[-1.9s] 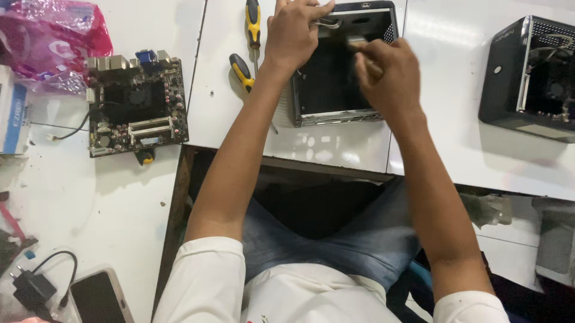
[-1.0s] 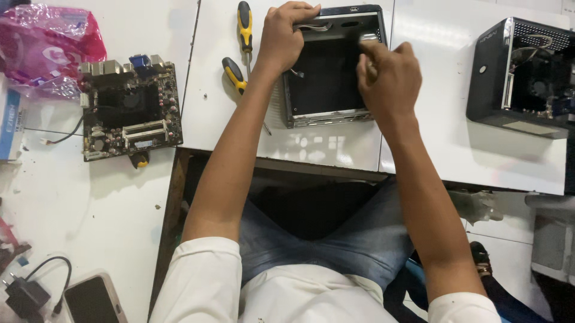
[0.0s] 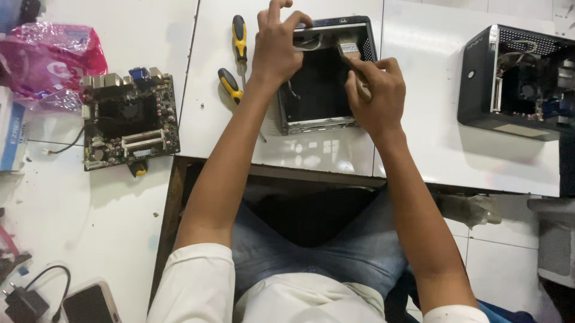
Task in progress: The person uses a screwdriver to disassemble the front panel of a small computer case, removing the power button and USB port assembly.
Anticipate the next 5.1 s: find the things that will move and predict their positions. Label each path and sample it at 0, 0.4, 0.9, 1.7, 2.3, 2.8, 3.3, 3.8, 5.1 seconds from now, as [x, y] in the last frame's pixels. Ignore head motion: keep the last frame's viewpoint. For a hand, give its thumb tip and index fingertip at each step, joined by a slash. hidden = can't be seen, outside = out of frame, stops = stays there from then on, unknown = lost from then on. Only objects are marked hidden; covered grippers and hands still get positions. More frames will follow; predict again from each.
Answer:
empty black mini computer case: [327, 74] [325, 73] [335, 85] [338, 90] stops
wooden-handled paintbrush: [355, 65] [365, 62] [319, 57] [322, 69] [358, 53] [332, 103] [331, 80] [341, 54] [319, 79]
left hand: [288, 50]/[307, 26] [317, 80]/[320, 74] [341, 108]/[331, 95] [335, 112]/[328, 108] [320, 28]/[327, 29] [318, 30]/[323, 36] stops
right hand: [354, 74]/[349, 62] [367, 67]/[358, 54] [317, 56]/[307, 52] [316, 66]/[309, 70] [360, 45]/[361, 55] [321, 99]/[321, 110] [320, 67]/[318, 86] [331, 41]/[319, 53] [313, 84]/[304, 75]

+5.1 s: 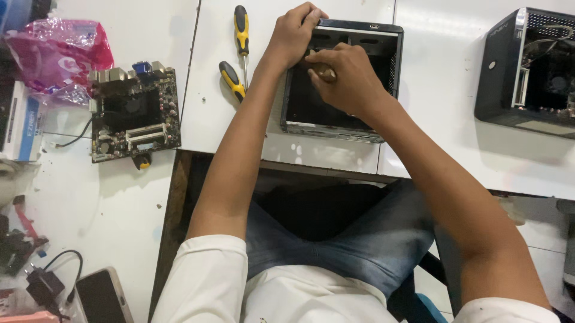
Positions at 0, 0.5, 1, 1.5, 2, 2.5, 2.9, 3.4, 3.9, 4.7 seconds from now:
empty black mini computer case: [342, 81] [343, 81] [342, 80] [342, 78] [342, 78] [341, 80] [340, 79] [347, 65] [352, 50] hidden
wooden-handled paintbrush: [319, 66] [328, 53] [335, 55] [383, 46] [453, 18] [493, 51] [445, 106] [447, 106] [446, 103] [457, 106]
left hand: [317, 10]/[325, 21] [316, 10]/[324, 20] [315, 11]/[325, 20] [316, 9]/[326, 19] [315, 9]/[326, 19] [347, 39]/[348, 30] [378, 131]/[371, 124] [347, 21]/[341, 25] outside/[295, 23] unknown
right hand: [313, 72]/[304, 63] [320, 52]/[319, 57] [325, 51]/[327, 56] [383, 37]/[383, 48] [501, 10]/[484, 20] [514, 56]/[502, 50] [469, 107]/[462, 103] [462, 115]/[456, 109] [459, 112]/[452, 108] [473, 116]/[468, 109]

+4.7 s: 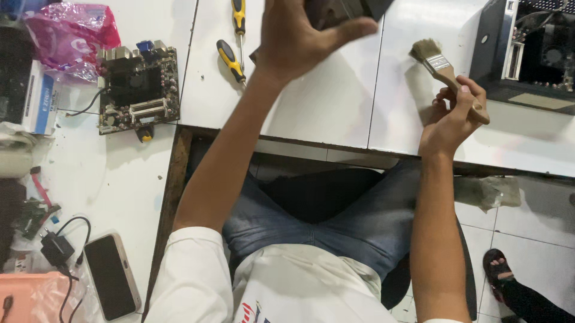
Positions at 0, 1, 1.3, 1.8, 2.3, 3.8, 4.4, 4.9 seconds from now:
empty black mini computer case: hidden [347, 57] [335, 60] [346, 57] [349, 54] [346, 53] stops
wooden-handled paintbrush: [448, 79] [451, 76] [441, 48] [360, 59] [366, 34] [400, 40] [401, 95] [335, 97]
right hand: [464, 88]/[460, 81] [469, 88]/[466, 81] [455, 63]/[451, 59] [369, 51]/[361, 52] [356, 38]/[349, 34] [396, 18]/[405, 43] [407, 69]/[411, 101] [339, 82]/[338, 104]

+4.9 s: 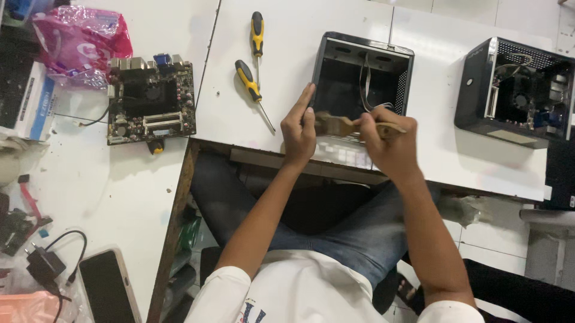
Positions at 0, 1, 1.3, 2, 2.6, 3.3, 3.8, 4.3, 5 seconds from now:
wooden-handled paintbrush: [358, 127] [440, 118] [441, 50] [448, 53] [455, 83] [459, 59] [447, 68] [448, 63] [420, 109]
left hand: [309, 108]/[314, 84] [395, 143]/[383, 124] [401, 148]/[381, 127] [398, 150]/[373, 130] [398, 148]/[372, 132] [398, 147]/[371, 134] [398, 146]/[372, 133] [398, 144]/[372, 133] [395, 146]/[387, 125]
right hand: [363, 115]/[360, 133] [454, 89]/[459, 124] [458, 23]/[454, 57] [467, 30]/[450, 52] [476, 69]/[460, 82] [466, 49]/[454, 59] [460, 51]/[446, 66] [459, 50]/[445, 63] [424, 83]/[427, 105]

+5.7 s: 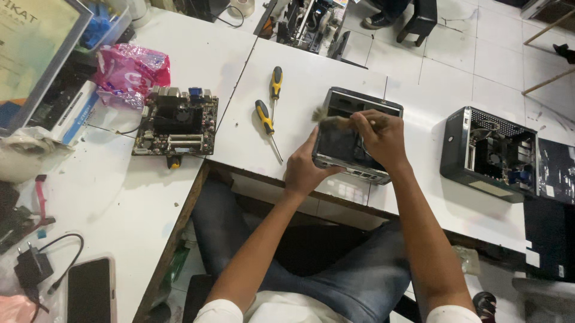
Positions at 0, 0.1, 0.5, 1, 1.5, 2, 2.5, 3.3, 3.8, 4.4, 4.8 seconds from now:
wooden-handled paintbrush: [349, 121] [349, 133] [353, 108] [355, 97] [350, 98] [346, 136] [354, 106] [353, 117] [351, 120] [348, 135] [364, 118]
left hand: [344, 169]/[315, 127] [344, 170]/[314, 127] [346, 168]/[300, 120] [344, 170]/[314, 131] [345, 170]/[314, 130] [344, 170]/[317, 130] [346, 170]/[316, 131] [346, 171]/[318, 132] [346, 171]/[319, 133] stops
right hand: [353, 112]/[347, 120] [354, 124]/[347, 130] [353, 104]/[349, 107] [359, 88]/[360, 102] [351, 88]/[353, 103] [341, 121]/[345, 135] [353, 94]/[354, 109] [354, 97]/[352, 111] [352, 104]/[354, 120] [351, 119]/[351, 131] [363, 112]/[359, 124]

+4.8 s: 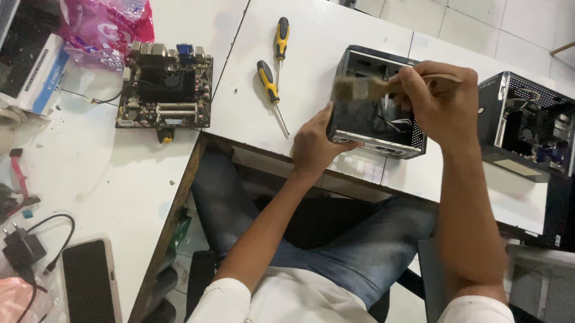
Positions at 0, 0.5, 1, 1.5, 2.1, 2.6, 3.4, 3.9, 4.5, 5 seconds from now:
empty black mini computer case: [379, 101] [381, 100] [382, 100] [383, 101] [419, 103] [415, 105] [380, 123] [409, 90] [376, 110] [412, 100]
wooden-handled paintbrush: [394, 86] [389, 140] [456, 142] [444, 131] [447, 146] [448, 135] [448, 132] stops
left hand: [361, 145]/[335, 104] [345, 132]/[330, 101] [362, 144]/[332, 103] [352, 148]/[354, 128] [399, 127]/[367, 97] [398, 85]/[379, 72] [369, 176]/[377, 157] [378, 114]/[365, 116] [334, 106]/[342, 109] [399, 160]/[382, 140]
right hand: [393, 78]/[387, 93] [386, 118]/[382, 129] [468, 126]/[461, 136] [443, 138]/[442, 130] [442, 138]/[438, 133] [440, 145]/[439, 135] [436, 141]/[438, 136] stops

